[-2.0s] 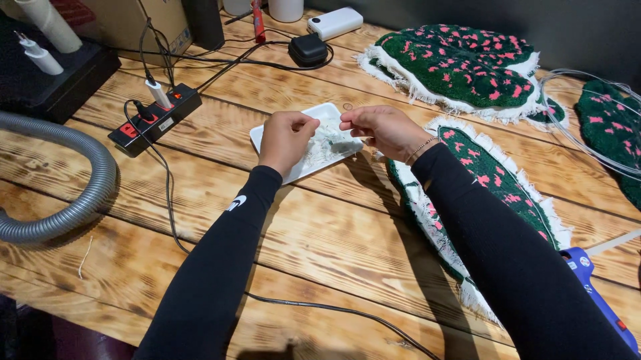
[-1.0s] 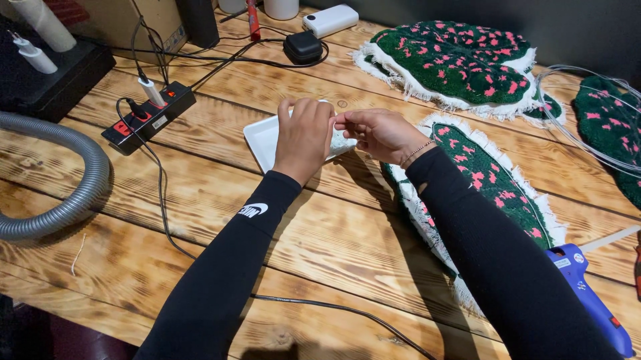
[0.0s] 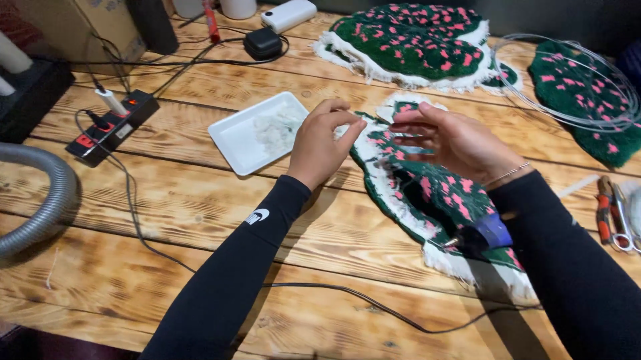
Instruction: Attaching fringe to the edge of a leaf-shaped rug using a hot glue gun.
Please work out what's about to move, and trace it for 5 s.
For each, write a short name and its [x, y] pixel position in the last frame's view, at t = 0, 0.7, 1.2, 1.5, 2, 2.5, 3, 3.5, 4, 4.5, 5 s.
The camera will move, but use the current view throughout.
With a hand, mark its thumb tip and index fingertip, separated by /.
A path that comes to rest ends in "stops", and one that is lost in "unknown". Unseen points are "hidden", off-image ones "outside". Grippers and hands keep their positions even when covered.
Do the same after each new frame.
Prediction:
blue hot glue gun: [493, 232] [519, 227] [545, 229] [562, 229] [545, 224] [536, 220] [534, 220] [541, 219] [542, 217] [549, 215] [541, 214]
green and pink leaf rug with white fringe: [439, 192] [439, 192] [445, 179] [446, 175] [444, 174] stops
left hand: [363, 121]/[354, 129] [424, 248]/[403, 243] [429, 248]/[416, 243] [416, 250]/[414, 246] [416, 253]/[420, 249] [415, 253]/[422, 248] stops
right hand: [425, 105]/[398, 122] [525, 241]/[532, 232] [544, 247]/[538, 247] [562, 249]/[546, 244] [548, 248]/[533, 249] [539, 228]/[528, 230] [538, 229]/[532, 236] [547, 228]/[537, 232] [547, 227]/[538, 233] [557, 227]/[551, 238] [550, 225]/[542, 234]

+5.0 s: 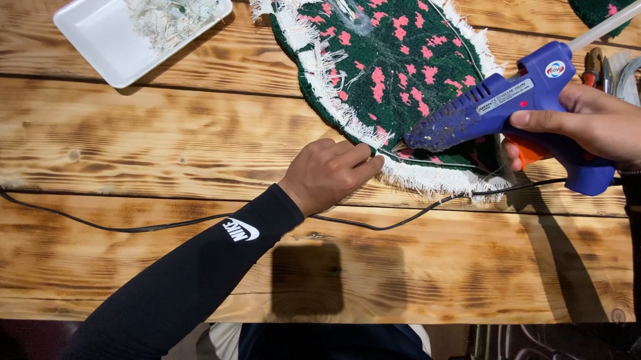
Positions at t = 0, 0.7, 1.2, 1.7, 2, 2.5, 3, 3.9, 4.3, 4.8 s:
blue hot glue gun: [509, 107] [527, 111] [499, 124] [493, 89] stops
left hand: [367, 166]/[376, 161] [367, 164]/[376, 158] [370, 163]/[377, 154] [380, 161]/[374, 153] [381, 154]/[372, 149] [381, 151]/[373, 147] [375, 150]/[371, 143] [372, 164]/[361, 152] [370, 180]/[358, 173] [368, 166]/[366, 157]
right hand: [517, 120]/[506, 132] [534, 124]/[513, 132] [513, 146]/[541, 130] [389, 173]/[396, 154] [385, 166]/[397, 151] [385, 162]/[393, 149] [386, 160]/[394, 143] [380, 160]/[396, 152] [380, 157]/[396, 148] [376, 153]/[392, 147]

